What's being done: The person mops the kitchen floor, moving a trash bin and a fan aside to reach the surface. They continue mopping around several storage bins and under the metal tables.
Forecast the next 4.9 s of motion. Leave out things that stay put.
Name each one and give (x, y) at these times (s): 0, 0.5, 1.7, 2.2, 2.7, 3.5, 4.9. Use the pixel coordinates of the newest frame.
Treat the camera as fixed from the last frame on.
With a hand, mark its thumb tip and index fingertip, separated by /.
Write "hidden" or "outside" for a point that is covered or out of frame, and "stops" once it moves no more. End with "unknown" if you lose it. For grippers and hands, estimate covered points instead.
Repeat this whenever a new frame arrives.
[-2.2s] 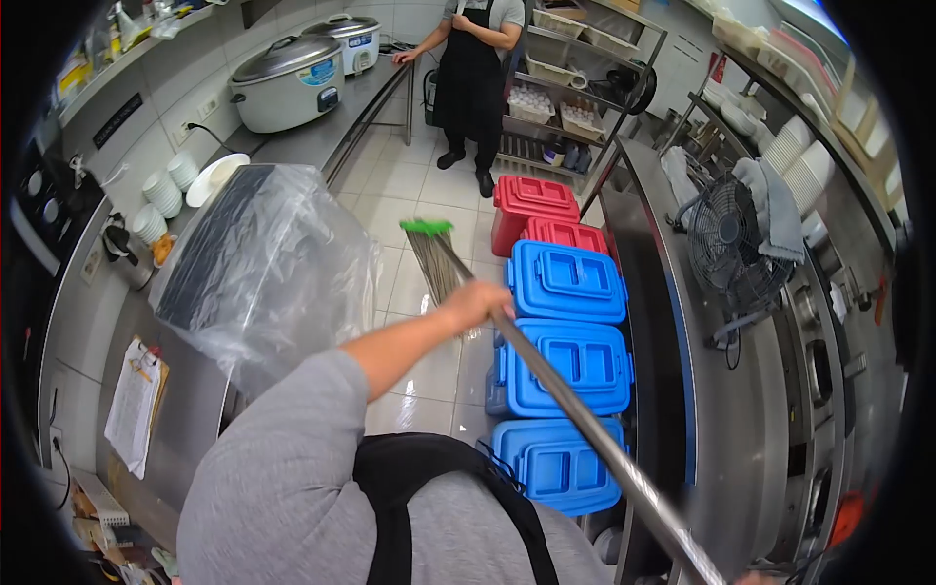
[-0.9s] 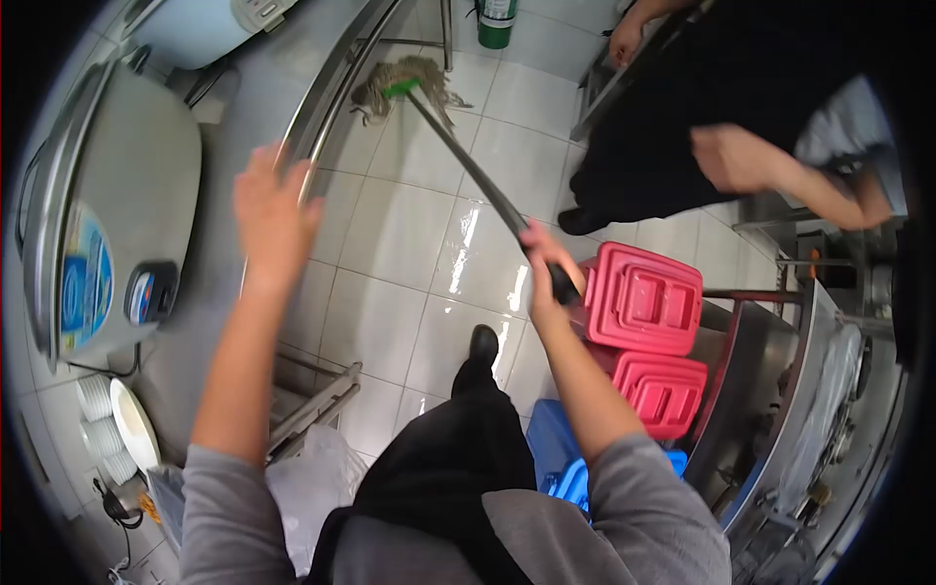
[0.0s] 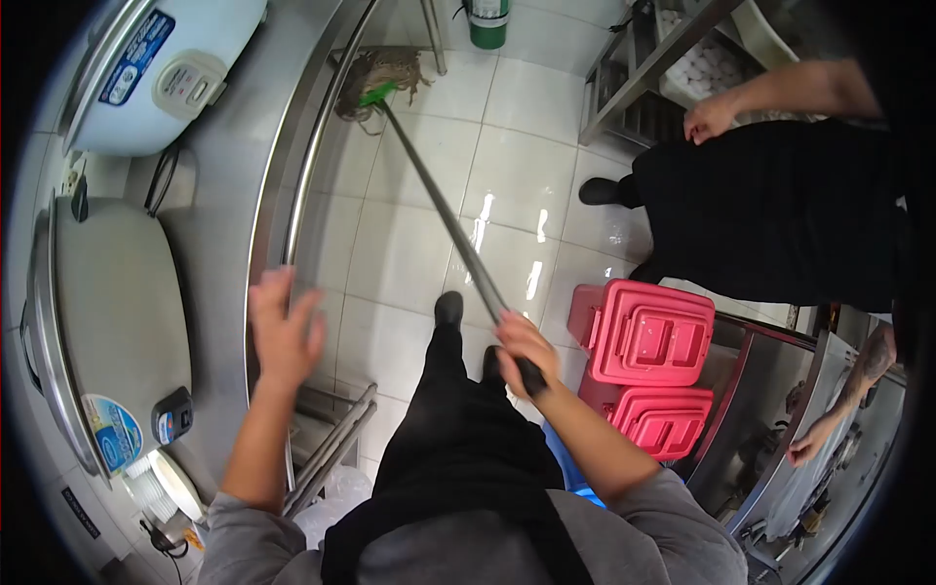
string mop with metal handle and green clamp: (436, 197) (493, 123) (580, 158) (672, 214) (476, 98) (461, 181) (423, 153)
left hand: (316, 309)/(318, 282) (493, 143)/(497, 106) (553, 142)/(544, 137) (639, 228)/(645, 225) (476, 120)/(467, 119) (455, 184)/(438, 190) (435, 170)/(436, 162)
right hand: (502, 347)/(505, 343) (680, 270)/(685, 287) (679, 304)/(681, 306) (801, 488)/(779, 493) (610, 210)/(610, 222) (658, 311)/(659, 306) (645, 308)/(644, 315)

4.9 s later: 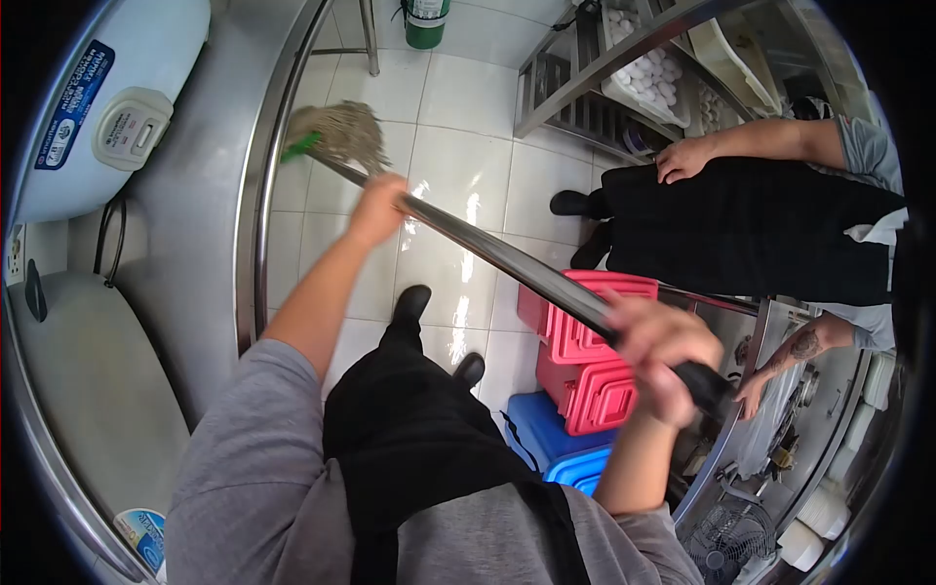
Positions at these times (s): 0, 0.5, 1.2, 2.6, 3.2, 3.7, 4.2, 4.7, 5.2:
string mop with metal handle and green clamp: (417, 208) (392, 319) (384, 357) (531, 462) (542, 484) (607, 240) (567, 479) outside (418, 565)
left hand: (403, 201)/(405, 194) (381, 283)/(370, 288) (389, 330)/(372, 332) (525, 410)/(517, 405) (549, 385)/(535, 394) (581, 190)/(565, 185) (560, 361)/(551, 357) (460, 553)/(447, 552) (426, 546)/(420, 546)
right hand: (647, 371)/(642, 369) (621, 373)/(605, 357) (570, 290)/(573, 294) (822, 517)/(802, 503) unknown

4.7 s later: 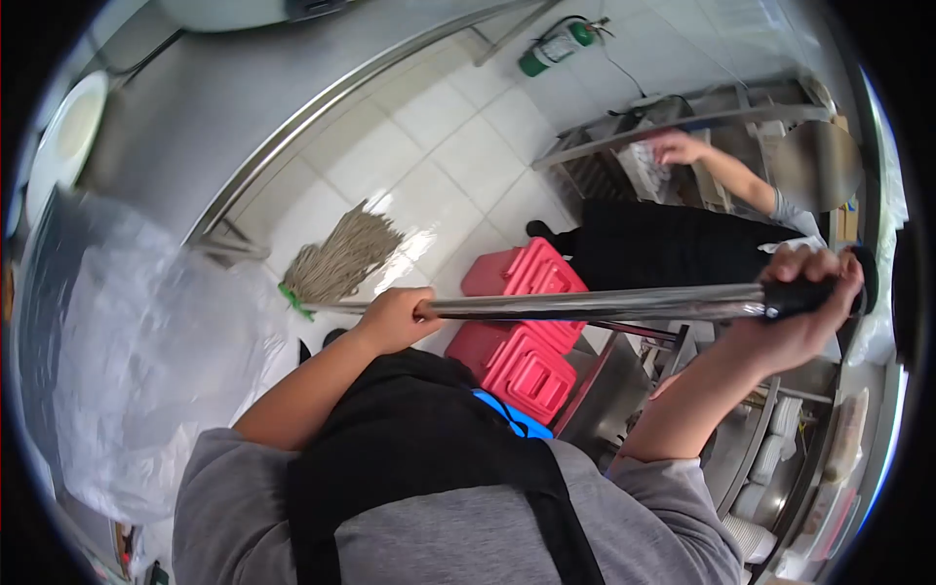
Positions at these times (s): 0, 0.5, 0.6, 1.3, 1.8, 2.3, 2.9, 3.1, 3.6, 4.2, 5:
string mop with metal handle and green clamp: (446, 309) (269, 441) (266, 452) (570, 242) (620, 155) (601, 224) (508, 473) (453, 494) (460, 517) (524, 243) (476, 385)
left hand: (440, 320)/(422, 312) (270, 450)/(258, 451) (268, 464)/(258, 466) (520, 261)/(500, 260) (591, 172)/(592, 158) (565, 233)/(569, 225) (477, 478)/(475, 466) (423, 501)/(417, 489) (434, 529)/(421, 513) (521, 260)/(508, 249) (467, 376)/(471, 362)
right hand: (852, 281)/(834, 255) (314, 373)/(309, 370) (310, 385)/(305, 377) (848, 306)/(836, 297) (713, 243)/(714, 233) (686, 361)/(690, 338) unknown

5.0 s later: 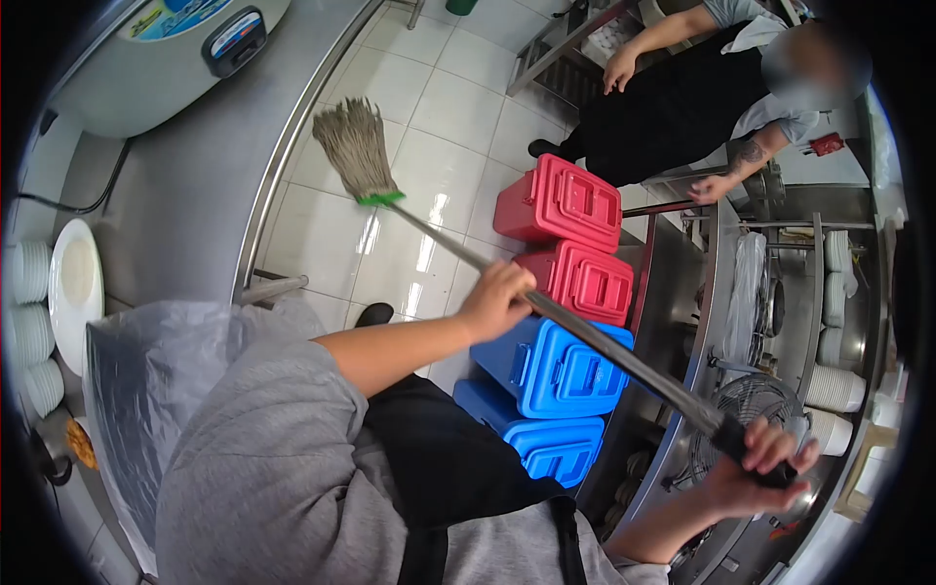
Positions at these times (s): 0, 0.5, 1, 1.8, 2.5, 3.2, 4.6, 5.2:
string mop with metal handle and green clamp: (538, 301) (552, 526) (552, 418) (414, 220) (537, 530) (620, 485) (569, 335) (495, 523)
left hand: (530, 300)/(527, 286) (535, 502)/(529, 487) (519, 400)/(516, 389) (383, 214)/(385, 206) (492, 471)/(501, 464) (604, 496)/(606, 477) (572, 365)/(557, 354) (490, 468)/(498, 454)

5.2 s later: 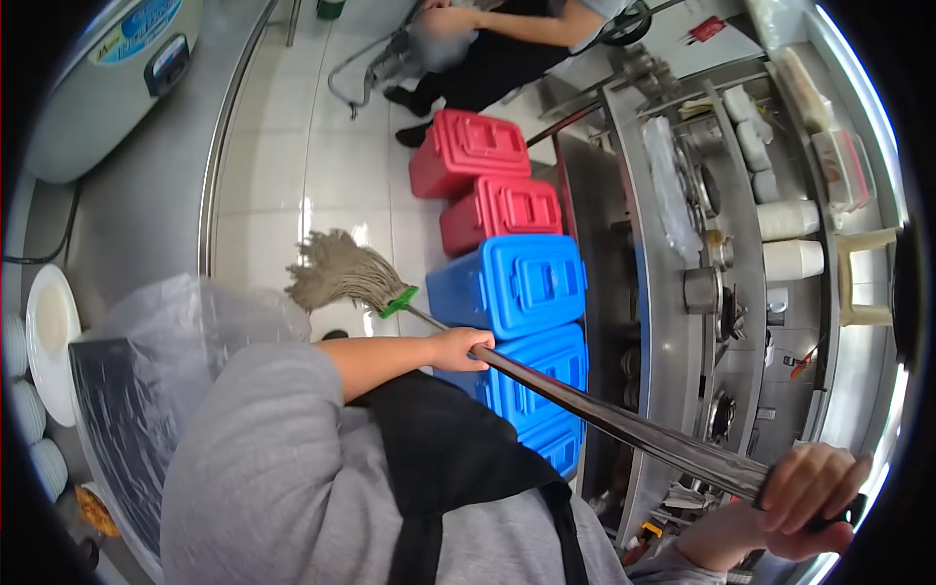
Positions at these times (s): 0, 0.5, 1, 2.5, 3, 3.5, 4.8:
string mop with metal handle and green clamp: (494, 358) (538, 362) (575, 365) (498, 358) (502, 369) (422, 327) (558, 491)

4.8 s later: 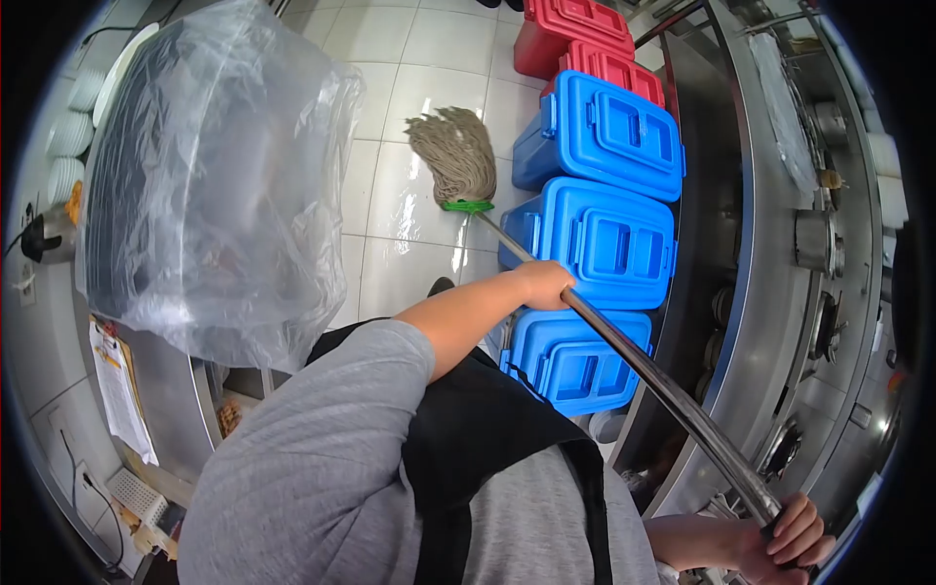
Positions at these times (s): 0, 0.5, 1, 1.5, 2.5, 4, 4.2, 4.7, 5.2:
string mop with metal handle and green clamp: (576, 301) (333, 400) (304, 504) (370, 507) (477, 495) (397, 567) (398, 572) (442, 566) (461, 497)
left hand: (563, 299)/(557, 290) (385, 332)/(380, 331) (348, 458)/(341, 456) (392, 478)/(383, 480) (502, 384)/(484, 378) (402, 543)/(398, 542) (401, 538)/(400, 538) (479, 479)/(463, 480) (503, 392)/(492, 389)

